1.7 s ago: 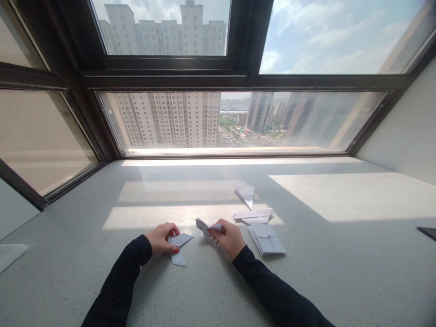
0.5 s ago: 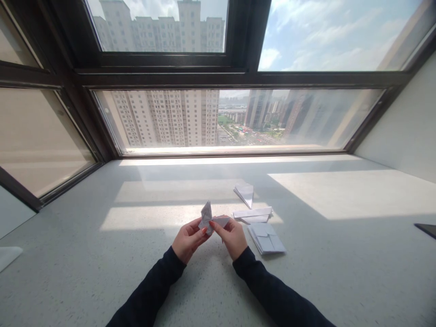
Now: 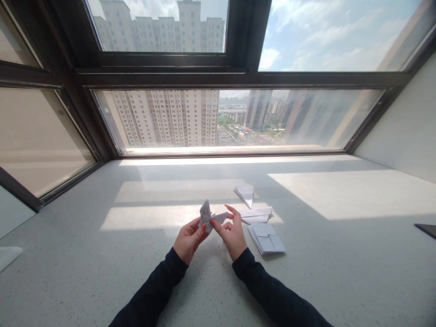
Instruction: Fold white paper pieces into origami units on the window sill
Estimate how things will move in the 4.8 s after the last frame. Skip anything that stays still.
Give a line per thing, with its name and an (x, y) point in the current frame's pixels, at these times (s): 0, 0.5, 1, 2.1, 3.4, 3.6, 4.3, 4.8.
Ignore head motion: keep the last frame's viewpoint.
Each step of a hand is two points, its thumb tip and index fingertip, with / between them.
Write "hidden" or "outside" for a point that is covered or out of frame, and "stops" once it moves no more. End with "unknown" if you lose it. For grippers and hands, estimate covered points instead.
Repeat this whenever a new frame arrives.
stack of V-shaped folded white papers: (209, 218) (203, 230) (203, 230) (234, 262) (287, 279) stops
left hand: (208, 227)/(212, 216) (204, 223)/(199, 209) (207, 226)/(204, 215) (216, 240)/(219, 237) (202, 223)/(207, 226) (202, 222)/(207, 225) (187, 213)/(181, 228) (186, 213)/(180, 230)
right hand: (213, 222)/(224, 208) (205, 232)/(211, 238) (207, 231)/(211, 237) (240, 265)/(237, 262) (292, 280)/(297, 264) (295, 277)/(300, 261) (186, 235)/(185, 242) (185, 234)/(184, 244)

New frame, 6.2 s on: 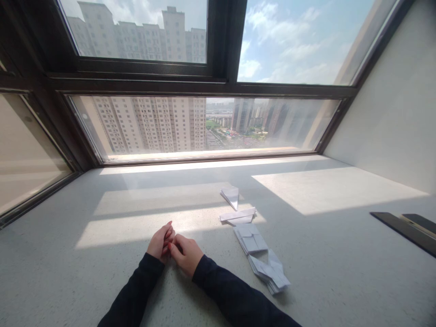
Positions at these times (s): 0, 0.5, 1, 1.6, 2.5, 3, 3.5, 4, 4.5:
stack of V-shaped folded white papers: (270, 273) (270, 273) (270, 273) (270, 273) (270, 273) (270, 273) (270, 273) (232, 247) (203, 227)
stack of square folded white papers: (251, 239) (251, 239) (251, 239) (251, 239) (251, 239) (251, 239) (251, 239) (250, 240) (209, 235)
long folded white paper strip: (238, 215) (238, 215) (238, 215) (238, 215) (238, 215) (238, 215) (238, 215) (238, 215) (225, 219)
left hand: (173, 221)/(166, 238) (173, 221)/(167, 237) (174, 221)/(167, 236) (174, 221)/(168, 237) (174, 221)/(168, 237) (174, 221)/(168, 238) (189, 230)/(182, 245) (299, 321)/(298, 295) (230, 258)/(237, 242)
right hand: (171, 247)/(172, 254) (171, 247)/(172, 253) (171, 247)/(171, 254) (172, 247)/(171, 254) (172, 248)/(171, 254) (172, 248)/(172, 255) (189, 210)/(187, 209) (228, 204)/(227, 191) (231, 204)/(227, 201)

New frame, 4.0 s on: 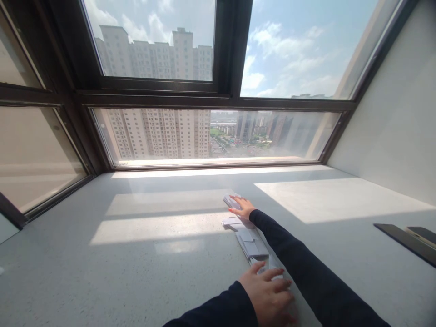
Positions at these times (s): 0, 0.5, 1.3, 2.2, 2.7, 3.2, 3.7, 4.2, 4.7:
stack of V-shaped folded white papers: (234, 250) (207, 230) (179, 225) hidden hidden hidden hidden hidden hidden
stack of square folded white papers: (251, 245) (212, 239) (188, 231) (192, 225) (193, 228) (191, 229) (192, 228) (196, 235) (197, 247)
long folded white paper strip: (234, 223) (227, 221) (210, 244) (209, 245) (211, 273) (210, 267) (214, 254) (217, 241) (225, 246)
long folded white paper strip: hidden hidden (211, 263) (204, 259) (196, 295) stops
triangular folded white papers: (232, 202) (233, 207) (210, 232) (210, 233) (214, 230) (216, 223) stops
left hand: (297, 324)/(298, 300) (233, 261)/(239, 247) (210, 241)/(201, 224) (194, 235)/(196, 226) (190, 232)/(188, 218) (184, 228)/(183, 218) (196, 240)/(194, 223) (195, 232)/(199, 231) (189, 229)/(186, 222)
right hand: (231, 211)/(230, 198) (234, 211)/(230, 208) (221, 217)/(221, 209) (214, 225)/(219, 211) (202, 253)/(203, 222) (206, 256)/(203, 227) (207, 252)/(207, 222) (214, 227)/(216, 216) (212, 228)/(210, 217)

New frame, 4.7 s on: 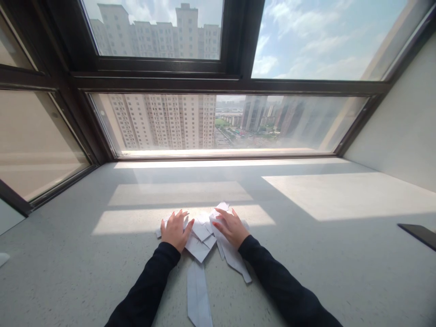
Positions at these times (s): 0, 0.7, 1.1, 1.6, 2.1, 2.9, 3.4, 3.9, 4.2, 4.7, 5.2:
stack of square folded white papers: (200, 242) (204, 243) (202, 244) (202, 243) (202, 243) (194, 240) (193, 243) (146, 240) (131, 236) stops
long folded white paper strip: (235, 259) (237, 257) (240, 257) (242, 260) (242, 258) (244, 267) (252, 270) (192, 245) (178, 237) hidden hidden
long folded white paper strip: (198, 293) (198, 293) (198, 293) (198, 293) (198, 293) (219, 296) (189, 283) (164, 273) (153, 267) (134, 257) (134, 257)
triangular folded white papers: (220, 218) (218, 217) (219, 217) (219, 216) (219, 216) (227, 224) (223, 221) (199, 226) (186, 219) hidden hidden
left hand: (191, 222)/(189, 214) (202, 233)/(194, 216) (191, 229)/(192, 213) (192, 225)/(191, 211) (194, 224)/(192, 213) (243, 296)/(243, 252) (255, 267)/(247, 234) (192, 234)/(192, 218) (180, 223)/(179, 211) (197, 231)/(195, 214) (191, 221)/(188, 210)
right hand: (216, 222)/(214, 211) (220, 220)/(221, 209) (217, 225)/(220, 209) (214, 227)/(218, 208) (219, 221)/(221, 208) (233, 209)/(233, 206) (240, 202)/(244, 195) (235, 206)/(234, 199) (229, 209)/(228, 203) (229, 209)/(227, 204) (226, 212)/(224, 207)

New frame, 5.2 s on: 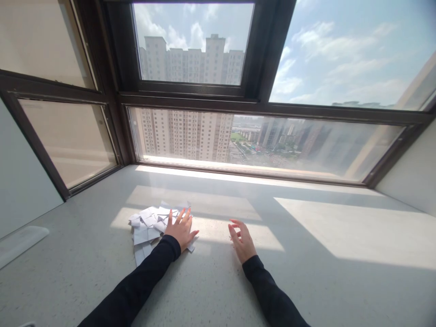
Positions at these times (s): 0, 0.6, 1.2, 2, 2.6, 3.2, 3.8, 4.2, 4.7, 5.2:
stack of square folded white papers: (144, 234) (144, 233) (135, 233) (137, 233) stops
left hand: (197, 230)/(195, 218) (185, 226)/(183, 218) (174, 248)/(177, 228) unknown
right hand: (231, 227)/(230, 222) (230, 228)/(229, 224) (228, 228)/(226, 225) (217, 234)/(220, 249) (215, 238)/(220, 250) (215, 240)/(220, 251) stops

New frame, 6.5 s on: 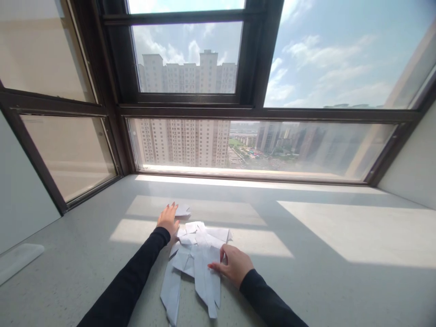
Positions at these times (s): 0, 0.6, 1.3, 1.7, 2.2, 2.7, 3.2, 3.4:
triangular folded white papers: (219, 240) (228, 255) (210, 239) (178, 220) (196, 222) (213, 235) (199, 220) (219, 238)
left hand: (176, 222)/(178, 210) (198, 232)/(200, 226) (213, 247)/(211, 253) (191, 226)/(191, 226) (198, 232)/(199, 237) (205, 239)/(213, 241) (198, 230)/(206, 234) (211, 244)/(215, 247)
right hand: (212, 263)/(222, 262) (233, 242)/(238, 250) (224, 240)/(220, 245) (210, 259)/(209, 237) (222, 250)/(215, 241) (215, 250)/(206, 240) (222, 247)/(218, 229) (220, 243)/(220, 247)

